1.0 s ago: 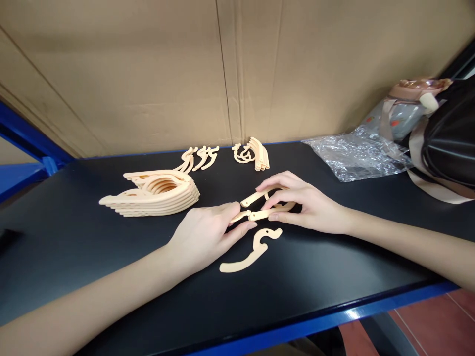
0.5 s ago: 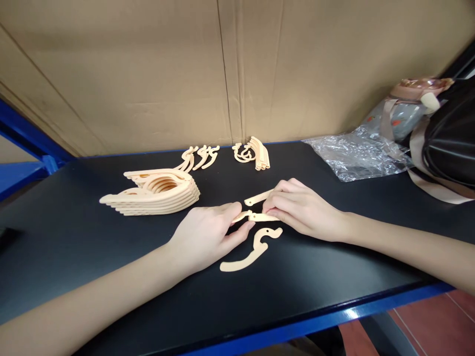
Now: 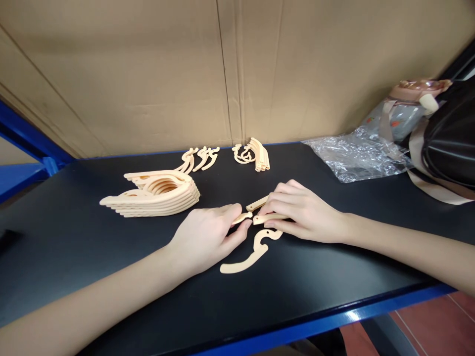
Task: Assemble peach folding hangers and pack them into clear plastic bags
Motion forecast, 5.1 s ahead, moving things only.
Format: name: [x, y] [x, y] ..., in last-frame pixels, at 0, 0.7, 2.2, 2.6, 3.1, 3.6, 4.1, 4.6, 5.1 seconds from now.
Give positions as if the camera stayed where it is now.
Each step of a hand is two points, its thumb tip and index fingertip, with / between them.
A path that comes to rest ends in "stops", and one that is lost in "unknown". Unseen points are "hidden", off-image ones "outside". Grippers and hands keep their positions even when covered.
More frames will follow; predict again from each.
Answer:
peach hanger end piece: [241, 218] [244, 219] [247, 224] [247, 225] [246, 229] [246, 229] [246, 228] [243, 229] [232, 193]
left hand: [245, 220]/[228, 235] [257, 225]/[232, 233] [264, 232]/[233, 234] [259, 228]/[233, 232] [258, 227]/[236, 232] [256, 228]/[234, 234] [258, 229]/[236, 234] [246, 227]/[240, 232] [240, 225]/[249, 225]
right hand: [267, 224]/[264, 221] [265, 224]/[268, 223] [265, 225]/[266, 223] [266, 224]/[267, 224] [265, 226]/[266, 225] [265, 228]/[267, 227] [265, 227]/[266, 225] [277, 194]/[280, 201] [273, 196]/[263, 192]

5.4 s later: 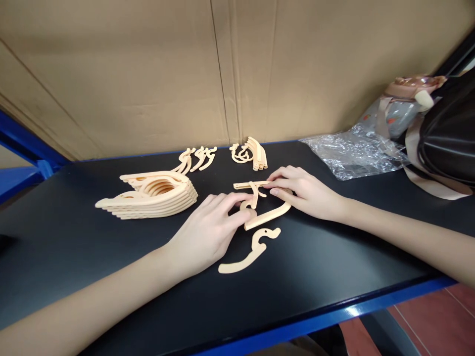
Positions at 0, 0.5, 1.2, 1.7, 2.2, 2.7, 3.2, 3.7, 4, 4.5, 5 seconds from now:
peach folding hanger: [273, 208] [272, 212] [256, 206] [236, 223] [234, 225] [231, 227] [238, 229] [247, 230] [249, 231] [248, 224] [249, 225]
peach hanger end piece: [253, 197] [257, 205] [245, 200] [237, 202] [245, 203] [243, 204] [242, 207] [242, 209] hidden hidden hidden
peach hanger end piece: [252, 254] [252, 254] [252, 254] [252, 254] [252, 254] [281, 269] [300, 217] [292, 222] [279, 207] [274, 210] [270, 215]
left hand: [232, 217]/[251, 220] [251, 236]/[248, 233] [236, 206]/[238, 206] [235, 208]/[245, 202] [233, 209]/[246, 213] [225, 209]/[243, 216] [245, 227]/[250, 226] [252, 236]/[246, 238] [254, 235]/[251, 230] [252, 231]/[251, 225] [252, 234]/[251, 225]
right hand: [271, 192]/[264, 193] [272, 193]/[262, 191] [269, 201]/[258, 198] [266, 226]/[251, 211] [266, 245]/[249, 224] [279, 241]/[272, 246] [284, 222]/[288, 218] [288, 229]/[299, 228] [278, 214]/[285, 218] [278, 217]/[277, 218] [274, 220]/[277, 230]

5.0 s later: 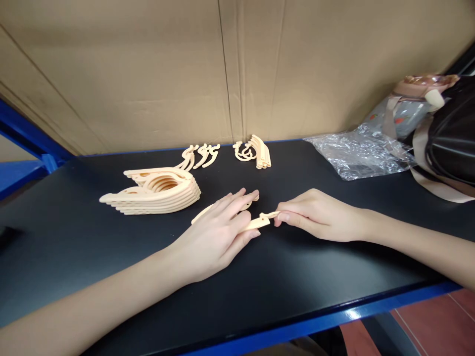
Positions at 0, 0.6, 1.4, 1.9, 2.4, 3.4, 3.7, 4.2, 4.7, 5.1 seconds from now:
peach folding hanger: [252, 223] [253, 224] [253, 224] [254, 226] [257, 227] [238, 242] [238, 237] [246, 225] [253, 223] [268, 225]
peach hanger end piece: hidden hidden hidden hidden [249, 202] hidden hidden [246, 203] [247, 204] [252, 212]
peach hanger end piece: [273, 214] [276, 217] [277, 224] [274, 225] [279, 223] [276, 249] [266, 235] [264, 222] [266, 209] [268, 202]
left hand: [255, 232]/[253, 224] [255, 232]/[257, 220] [255, 231]/[256, 224] [254, 234]/[256, 225] [253, 227]/[248, 228] [236, 203]/[245, 201] [230, 200]/[241, 200] [229, 203]/[248, 203] [232, 206]/[250, 202] [239, 217]/[251, 203]
right hand: [278, 219]/[280, 229] [282, 222]/[285, 230] [279, 233]/[286, 227] [275, 236]/[286, 227] [280, 226]/[283, 229] [287, 293]/[273, 255] [294, 267]/[271, 266] [291, 230]/[260, 239] [282, 202]/[271, 192] [276, 205]/[265, 194]

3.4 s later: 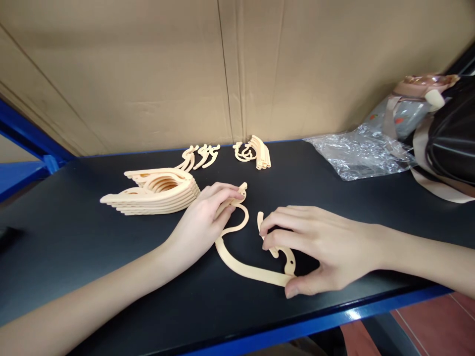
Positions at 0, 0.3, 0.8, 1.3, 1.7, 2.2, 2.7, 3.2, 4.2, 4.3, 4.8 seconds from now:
peach folding hanger: [237, 242] [238, 237] [246, 226] [253, 223] [267, 226] [272, 220] [267, 220] [260, 200] [262, 205] stops
peach hanger end piece: hidden hidden [246, 203] [247, 204] [252, 213] [252, 216] [251, 225] [249, 208] [249, 215] stops
peach hanger end piece: [276, 249] [266, 235] [263, 223] [266, 209] [268, 202] [263, 203] [256, 209] [252, 205] [245, 196] stops
left hand: [236, 203]/[245, 201] [230, 200]/[241, 200] [228, 203]/[248, 204] [232, 207]/[250, 203] [239, 217]/[251, 203] [249, 226]/[256, 203] [256, 238]/[259, 205] [249, 216]/[250, 190] [254, 229]/[249, 190] [253, 228]/[249, 190] [254, 223]/[251, 189]
right hand: [287, 294]/[273, 255] [294, 267]/[271, 266] [291, 230]/[260, 239] [282, 203]/[271, 193] [276, 206]/[265, 194] [271, 230]/[257, 196] [273, 253]/[253, 195] [275, 196]/[279, 198] [274, 197]/[276, 203] stops

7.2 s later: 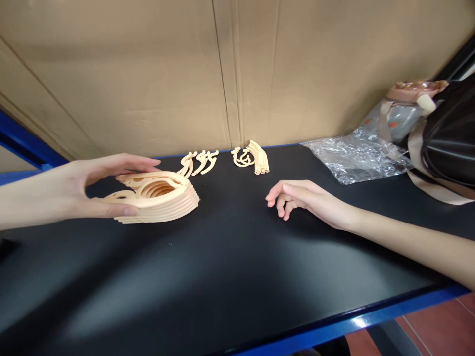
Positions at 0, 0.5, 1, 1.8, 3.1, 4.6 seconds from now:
left hand: [139, 205]/[151, 167] [145, 202]/[153, 167] [144, 205]/[153, 169] [144, 204]/[150, 168] [145, 206]/[151, 167] [232, 253]/[249, 234]

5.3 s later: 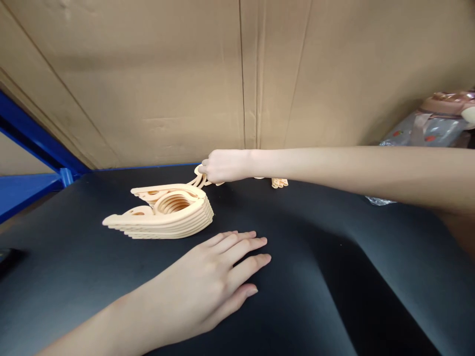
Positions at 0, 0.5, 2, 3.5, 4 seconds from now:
pair of peach hanger end pieces: [203, 171] [219, 179] [270, 237] stops
peach hanger hook: [261, 166] [261, 166] [261, 166] [254, 165] [255, 158]
left hand: [255, 284]/[271, 261] [255, 285]/[272, 265] [258, 279]/[272, 271] stops
right hand: [213, 179]/[217, 177] [224, 175]/[230, 176] [288, 264]/[285, 253] [258, 173]/[262, 172] [256, 170]/[263, 173]

